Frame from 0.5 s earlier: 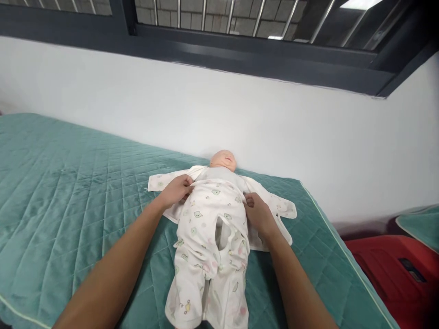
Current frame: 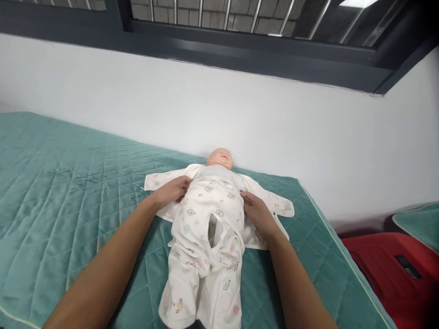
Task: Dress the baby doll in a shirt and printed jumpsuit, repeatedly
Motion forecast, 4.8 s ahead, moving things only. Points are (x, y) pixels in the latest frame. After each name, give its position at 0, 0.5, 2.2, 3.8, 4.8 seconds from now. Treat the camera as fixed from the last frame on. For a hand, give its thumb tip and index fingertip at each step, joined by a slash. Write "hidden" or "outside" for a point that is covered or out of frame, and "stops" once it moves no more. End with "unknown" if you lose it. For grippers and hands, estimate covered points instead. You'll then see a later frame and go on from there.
left hand: (186, 195)/(194, 189) (194, 184)/(195, 186) (207, 197)/(212, 191) (207, 185)/(210, 189) (208, 196)/(212, 188)

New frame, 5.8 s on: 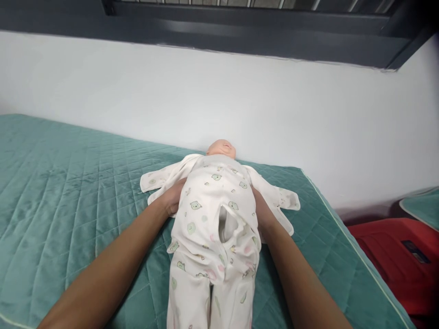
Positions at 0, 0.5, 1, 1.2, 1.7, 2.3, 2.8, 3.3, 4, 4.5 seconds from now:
white printed baby pants: (216, 242) (215, 241) (214, 239) (213, 238) (214, 239) (214, 236) (216, 232) stops

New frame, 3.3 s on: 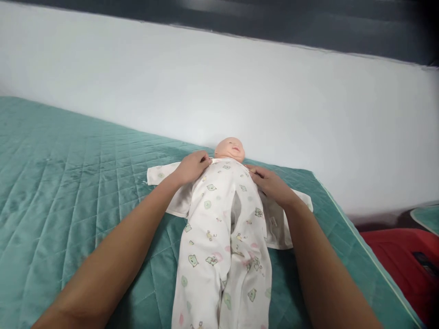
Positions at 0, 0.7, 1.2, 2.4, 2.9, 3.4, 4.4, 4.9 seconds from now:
white printed baby pants: (224, 234) (223, 230) (220, 231) (222, 223) (225, 242) (223, 234) (224, 237) (224, 237)
left hand: (211, 159)/(207, 165) (209, 155)/(207, 157) (207, 164)/(211, 163) outside outside outside outside (189, 240)/(200, 229)
right hand: (248, 173)/(251, 182) (251, 166)/(253, 172) (249, 171)/(238, 164) outside outside outside outside (275, 310)/(260, 293)

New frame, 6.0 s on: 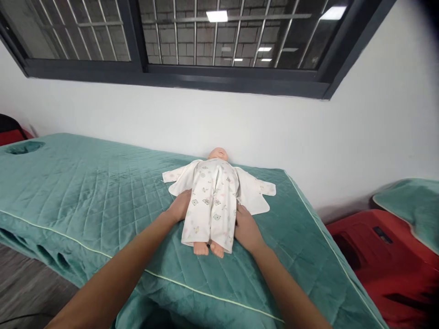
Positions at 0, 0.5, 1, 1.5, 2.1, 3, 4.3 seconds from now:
white printed baby shirt: (250, 192) (250, 191) (251, 192) (251, 193) (249, 191) (216, 174) (217, 186)
left hand: (201, 203)/(202, 201) (205, 202)/(205, 200) (191, 204)/(191, 207) (186, 198)/(180, 196) (175, 200)/(173, 193) (215, 182)/(214, 187) (217, 155)/(218, 156)
right hand: (230, 217)/(223, 211) (237, 214)/(233, 211) (242, 221)/(237, 223) (238, 228)/(232, 224) (243, 220)/(236, 220) (221, 192)/(227, 196) (223, 157)/(223, 161)

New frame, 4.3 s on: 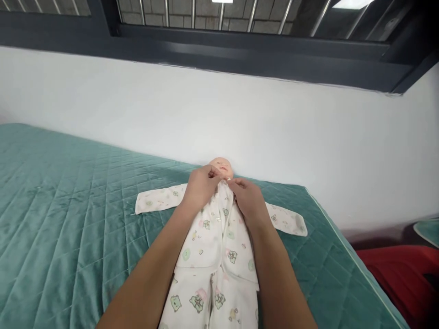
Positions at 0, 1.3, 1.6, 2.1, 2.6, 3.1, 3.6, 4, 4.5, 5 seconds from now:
left hand: (221, 175)/(221, 177) (221, 183)/(221, 178) (226, 182)/(222, 174) (221, 184)/(218, 170) (222, 182)/(219, 172) (219, 188)/(222, 173) (217, 184)/(221, 178) (220, 179)/(226, 181) (220, 183)/(225, 184) (222, 184)/(226, 184)
right hand: (230, 181)/(229, 186) (226, 182)/(222, 181) (221, 186)/(221, 182) (220, 187)/(220, 181) (216, 189)/(220, 182) (217, 189)/(221, 181) (219, 189)/(221, 182) (230, 184)/(227, 182) (235, 190)/(226, 188) (226, 186)/(220, 184)

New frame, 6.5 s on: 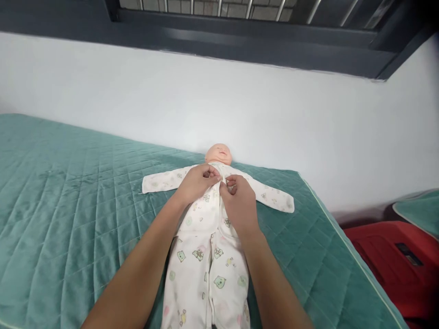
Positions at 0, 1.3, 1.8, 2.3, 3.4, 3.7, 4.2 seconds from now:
left hand: (221, 177)/(221, 179) (221, 177)/(221, 178) (221, 179)/(223, 175) (219, 176)/(220, 174) (222, 195)/(222, 201) (223, 193)/(222, 196) (223, 195)/(221, 196)
right hand: (224, 183)/(225, 182) (221, 186)/(223, 179) (221, 187)/(223, 174) (233, 187)/(234, 192) (226, 198)/(229, 200) (225, 198)/(226, 196) (225, 197)/(224, 195)

